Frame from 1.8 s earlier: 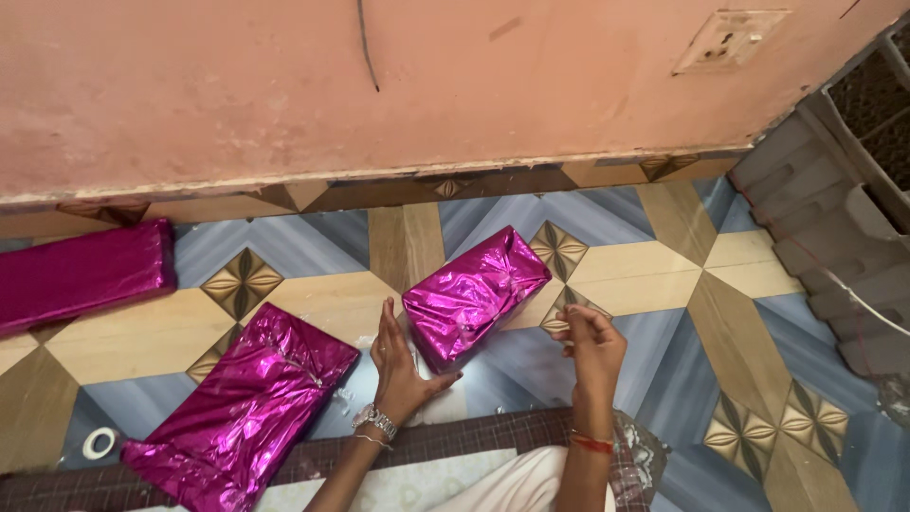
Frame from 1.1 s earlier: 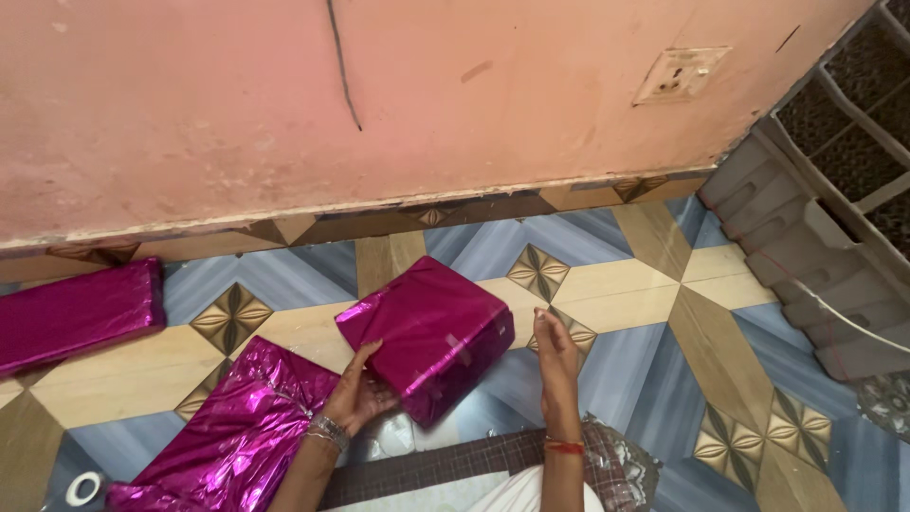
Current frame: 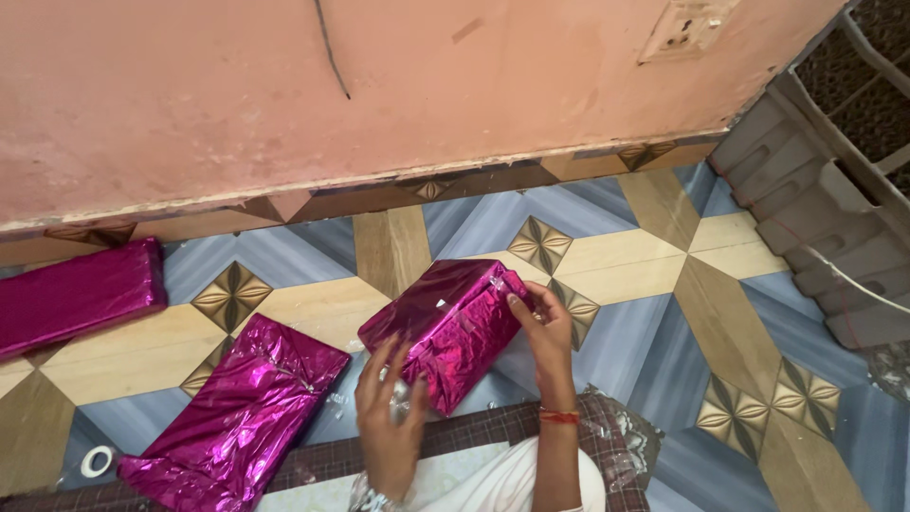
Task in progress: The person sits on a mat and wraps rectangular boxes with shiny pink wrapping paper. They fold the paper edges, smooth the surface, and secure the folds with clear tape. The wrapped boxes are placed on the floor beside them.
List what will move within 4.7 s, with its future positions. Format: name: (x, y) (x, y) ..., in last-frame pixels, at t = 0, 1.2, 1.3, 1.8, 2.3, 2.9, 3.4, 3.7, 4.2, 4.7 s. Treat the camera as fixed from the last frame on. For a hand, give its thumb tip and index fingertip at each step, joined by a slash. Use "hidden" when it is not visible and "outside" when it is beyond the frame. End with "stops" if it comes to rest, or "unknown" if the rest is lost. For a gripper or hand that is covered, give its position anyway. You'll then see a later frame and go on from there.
pink foil-wrapped box: (448, 331) (452, 334) (451, 334) (453, 332) (453, 331) (452, 330) (451, 331) (450, 331) (452, 323) (415, 325)
left hand: (419, 384)/(402, 350) (460, 333)/(444, 319) (459, 334)/(444, 321) (457, 333)/(441, 319) (458, 336)/(442, 321) (458, 335)/(442, 321) (460, 336)/(445, 322) (458, 337)/(442, 321) (449, 316)/(435, 299) (480, 324)/(468, 304)
right hand: (511, 301)/(517, 284) (513, 296)/(513, 294) (508, 298)/(513, 295) (507, 295)/(512, 293) (495, 295)/(507, 295) (499, 297)/(507, 294) (499, 296)/(510, 294) (498, 295)/(508, 294) (509, 306)/(514, 303) (480, 353)/(494, 326)

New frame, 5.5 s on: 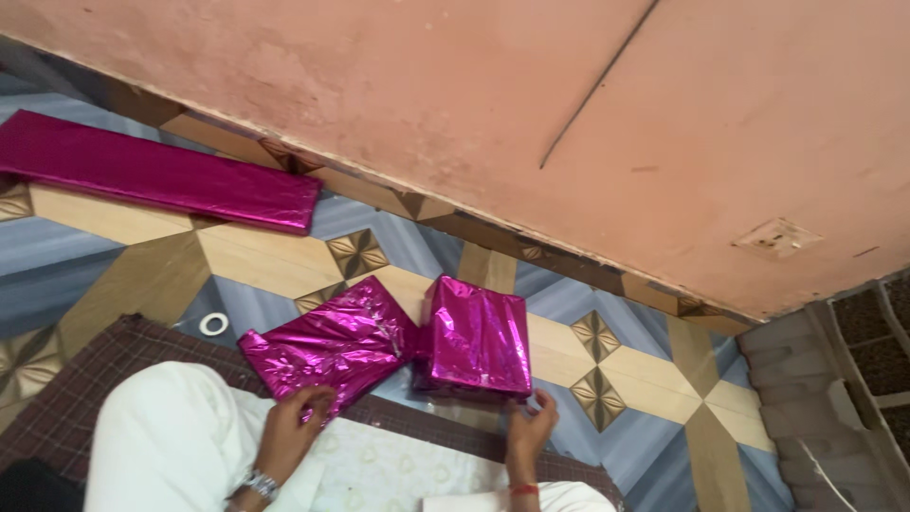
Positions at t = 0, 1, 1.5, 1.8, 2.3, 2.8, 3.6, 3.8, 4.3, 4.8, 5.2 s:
left hand: (327, 402)/(334, 387) (343, 414)/(348, 408) (327, 357)/(325, 351) (333, 361)/(330, 357) (328, 367)/(327, 345) (326, 367)/(331, 353) (329, 366)/(333, 344) (329, 382)/(330, 351) (349, 404)/(354, 395) (353, 407)/(360, 395) (357, 401)/(359, 393)
right hand: (513, 401)/(537, 389) (426, 407)/(444, 376) (401, 430)/(405, 402) (403, 429)/(408, 401) (402, 425)/(409, 399) (404, 423)/(412, 398) (402, 423)/(410, 397) (398, 421)/(406, 395) (371, 417)/(378, 394) (373, 414)/(369, 407) (374, 414)/(370, 412)

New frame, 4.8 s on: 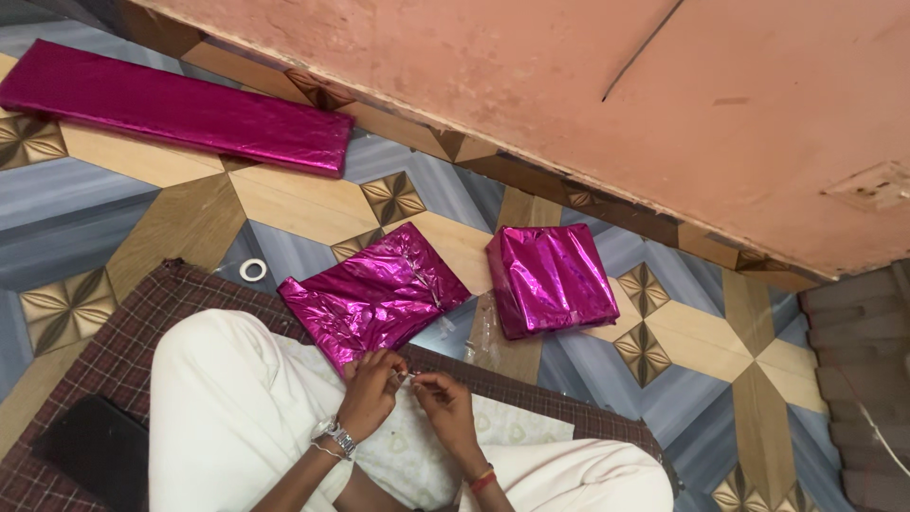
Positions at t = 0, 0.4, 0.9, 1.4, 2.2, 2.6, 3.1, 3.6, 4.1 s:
flat crinkled pink foil package: (374, 297) (374, 297) (374, 297) (374, 297) (374, 297) (374, 297) (374, 297) (374, 297) (357, 268)
small piece of clear tape: (407, 375) (408, 378) (444, 368) (465, 354) hidden hidden hidden hidden hidden
left hand: (396, 380)/(403, 368) (400, 375)/(402, 366) (399, 375)/(398, 362) (390, 383)/(391, 373) (394, 378)/(397, 363) (393, 367)/(395, 354) (387, 369)/(384, 345) (369, 363)/(376, 330) (324, 314)/(336, 281)
right hand: (417, 388)/(412, 380) (418, 388)/(413, 386) (444, 371)/(441, 370) (462, 345)/(463, 350) (481, 336)/(484, 339) (502, 331)/(507, 327) (542, 330)/(542, 313) (535, 329)/(538, 321) (523, 323)/(524, 316)

